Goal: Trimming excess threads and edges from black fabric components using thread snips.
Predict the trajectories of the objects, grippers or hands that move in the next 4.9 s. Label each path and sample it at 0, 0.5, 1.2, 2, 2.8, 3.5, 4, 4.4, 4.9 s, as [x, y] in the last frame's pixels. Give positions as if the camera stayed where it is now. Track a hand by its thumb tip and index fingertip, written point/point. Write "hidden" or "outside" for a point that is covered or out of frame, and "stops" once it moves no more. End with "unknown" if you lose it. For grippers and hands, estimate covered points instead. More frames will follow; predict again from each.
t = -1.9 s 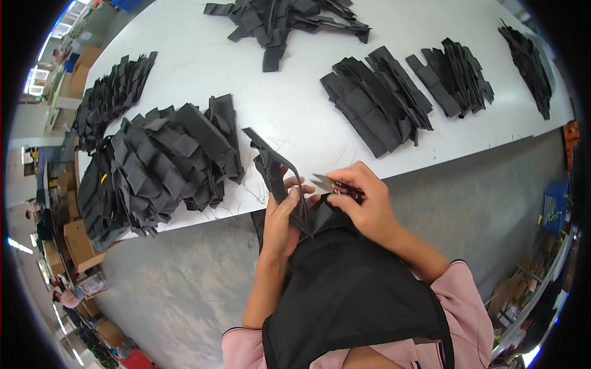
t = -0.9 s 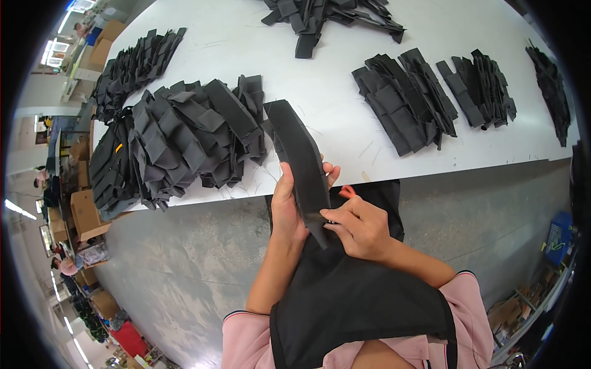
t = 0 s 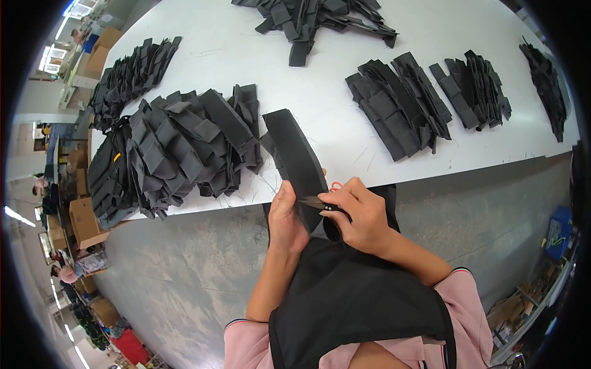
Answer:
black fabric strap with loop: [299, 166] [302, 171] [307, 173] [308, 173] [304, 173] [300, 187] [302, 188] stops
thread snips with orange loop: [323, 205] [352, 205] [352, 200] [353, 199] [349, 197] [320, 221] [324, 221] [329, 220] [357, 208]
left hand: [282, 180]/[307, 167] [285, 178]/[306, 170] [292, 179]/[312, 176] [293, 178]/[312, 174] [291, 182]/[305, 174] [305, 193]/[322, 176] [309, 193]/[327, 177] [299, 190]/[316, 180] [299, 187]/[314, 177]
right hand: [329, 211]/[326, 196] [349, 209]/[351, 196] [349, 208]/[353, 193] [347, 207]/[351, 191] [346, 216]/[347, 200] [325, 224]/[322, 210] [327, 224]/[325, 213] [328, 226]/[327, 207] [349, 215]/[355, 190]

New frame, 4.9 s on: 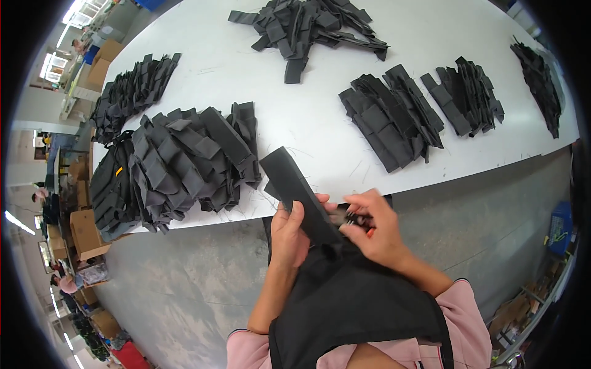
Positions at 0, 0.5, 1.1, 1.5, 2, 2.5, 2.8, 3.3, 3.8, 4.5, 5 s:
black fabric strap with loop: [300, 198] [309, 205] [313, 205] [314, 207] [321, 209] [324, 207] [332, 216] [325, 214] [317, 195] stops
thread snips with orange loop: [351, 219] [340, 193] [346, 201] [350, 198] [343, 202] [344, 193] [355, 170] [346, 172] [355, 175] [353, 182] [352, 181]
left hand: [295, 201]/[309, 190] [310, 210]/[313, 202] [321, 213]/[319, 204] [324, 215]/[321, 204] [330, 216]/[326, 201] [332, 214]/[328, 194] [313, 202]/[336, 187] [316, 190]/[321, 172] [334, 202]/[319, 174] [330, 207]/[318, 181] [326, 206]/[316, 186]
right hand: [344, 225]/[349, 201] [346, 200]/[339, 185] [352, 209]/[347, 193] [354, 204]/[349, 191] [349, 206]/[345, 190] [342, 201]/[343, 181] [339, 177]/[337, 172] [349, 179]/[347, 163] [355, 178]/[352, 168] [353, 188]/[356, 175] [351, 188]/[356, 175]

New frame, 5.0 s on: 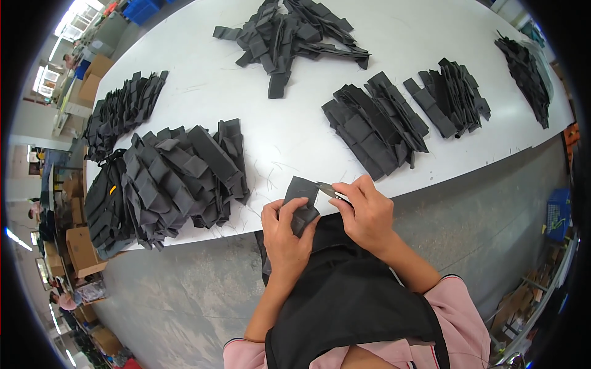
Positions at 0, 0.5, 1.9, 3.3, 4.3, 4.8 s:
black fabric strap with loop: [302, 208] [302, 208] [305, 212] [309, 206] [314, 212] [314, 209]
thread snips with orange loop: [336, 194] [335, 195] [332, 211] [331, 208] [337, 228] [322, 223]
left hand: [313, 218]/[301, 200] [317, 219]/[302, 200] [308, 212]/[313, 209] [313, 214]/[314, 212] [317, 224]/[309, 218] [312, 226]/[316, 223]
right hand: [336, 200]/[339, 188] [334, 201]/[337, 189] [337, 215]/[334, 201] [332, 214]/[331, 198] [334, 226]/[326, 221] [327, 230]/[323, 216]

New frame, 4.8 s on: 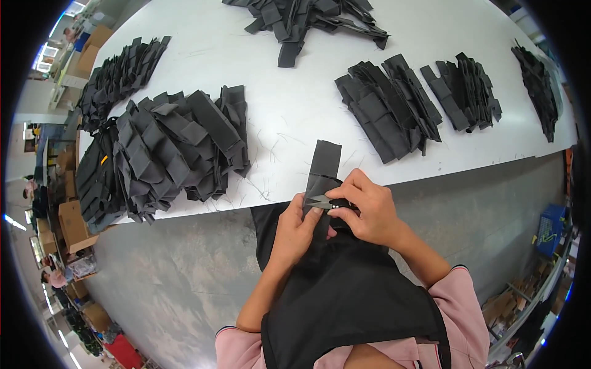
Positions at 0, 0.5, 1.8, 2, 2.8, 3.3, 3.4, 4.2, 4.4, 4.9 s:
black fabric strap with loop: [321, 186] [324, 196] [303, 191] [301, 188] [300, 187] [302, 188] [302, 189] [311, 189] stops
thread snips with orange loop: [331, 203] [331, 209] [338, 210] [335, 211] [330, 212] [340, 180] [338, 180] [340, 184] [335, 184] [343, 181]
left hand: [319, 205]/[323, 202] [320, 216]/[325, 212] [295, 193]/[308, 187] [295, 190]/[308, 182] [298, 191]/[305, 185] [304, 197]/[308, 190] [302, 198]/[306, 189] [312, 201]/[305, 177] stops
right hand: [335, 210]/[333, 195] [339, 212]/[333, 198] [340, 217]/[341, 204] [341, 217]/[342, 202] [336, 219]/[333, 206] [344, 184]/[344, 170] [343, 185]/[343, 171] [341, 187]/[340, 175] [337, 189]/[334, 175] [340, 188]/[339, 172]

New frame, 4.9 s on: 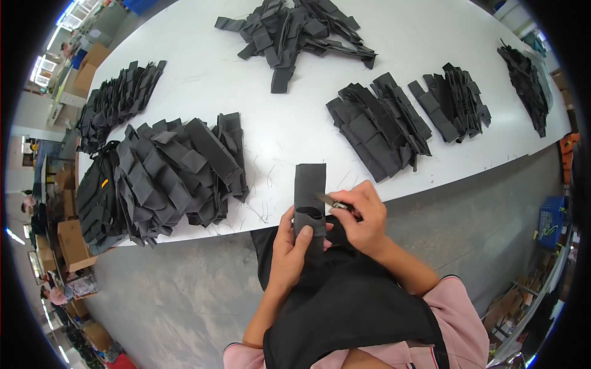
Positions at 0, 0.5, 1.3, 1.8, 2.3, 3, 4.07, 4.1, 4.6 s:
black fabric strap with loop: [309, 214] [304, 218] [294, 206] [279, 197] [272, 198] [257, 200] [269, 195] stops
thread snips with orange loop: [337, 204] [350, 183] [345, 182] [334, 226] [326, 243] [315, 246] stops
left hand: [309, 226]/[303, 203] [305, 227]/[295, 205] [295, 215]/[300, 203] [269, 194]/[285, 188] [253, 190]/[282, 187] [238, 196]/[261, 185] [252, 190]/[271, 183] [254, 189]/[270, 183] [253, 184]/[269, 182]
right hand: [335, 210]/[333, 196] [350, 193]/[348, 179] [348, 192]/[345, 182] [337, 234]/[336, 219] [334, 248]/[329, 235] [321, 251]/[314, 238] stops

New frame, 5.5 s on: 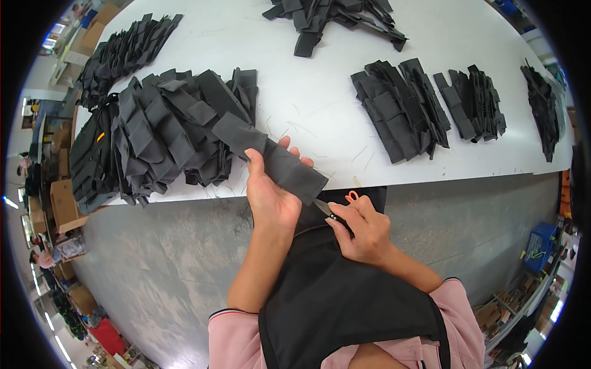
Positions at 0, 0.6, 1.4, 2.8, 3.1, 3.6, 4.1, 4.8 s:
black fabric strap with loop: [271, 159] [277, 155] [289, 154] [303, 163] [304, 165] [303, 166] [301, 166] [325, 190]
thread snips with orange loop: [331, 212] [342, 202] [353, 214] [341, 216] [328, 216] [331, 220] [328, 217] [367, 150]
left hand: [248, 151]/[270, 144] [253, 147]/[283, 136] [285, 142]/[293, 141] [299, 155]/[309, 150] [293, 157]/[310, 152] [291, 159]/[310, 155] [286, 157]/[308, 155] [322, 203]/[308, 179]
right hand: [331, 220]/[333, 205] [344, 210]/[345, 189] [345, 223]/[350, 199] [348, 223]/[345, 210] [335, 223]/[333, 215] [337, 226]/[331, 213] [332, 223]/[329, 209] [350, 151]/[350, 155]

